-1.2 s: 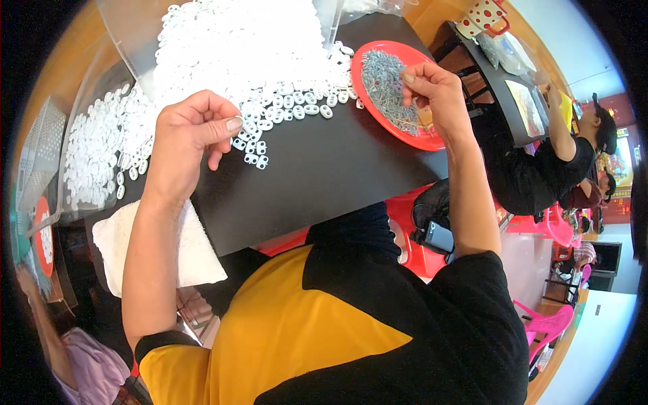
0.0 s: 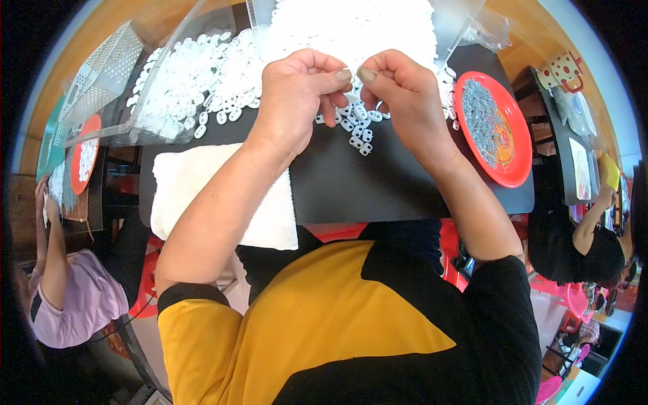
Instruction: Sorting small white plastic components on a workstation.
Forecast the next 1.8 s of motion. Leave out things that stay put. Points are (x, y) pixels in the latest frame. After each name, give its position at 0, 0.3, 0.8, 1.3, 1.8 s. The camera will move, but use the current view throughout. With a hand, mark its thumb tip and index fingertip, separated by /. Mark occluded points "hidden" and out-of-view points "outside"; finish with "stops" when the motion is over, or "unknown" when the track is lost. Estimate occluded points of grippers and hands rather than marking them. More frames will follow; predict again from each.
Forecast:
small metal pin: (356, 74) (353, 76) (355, 76) (352, 82) (352, 86)
small white plastic piece: (351, 74) (350, 76) (352, 74) (348, 80) (350, 87)
left hand: (347, 71)/(345, 71) (347, 73)/(344, 74) (348, 71)/(348, 74) (346, 78)/(346, 78) (347, 83)/(346, 89)
right hand: (363, 72)/(362, 79) (360, 74)/(359, 81) (362, 77)/(359, 82) (358, 84)/(357, 87) (357, 88)/(355, 91)

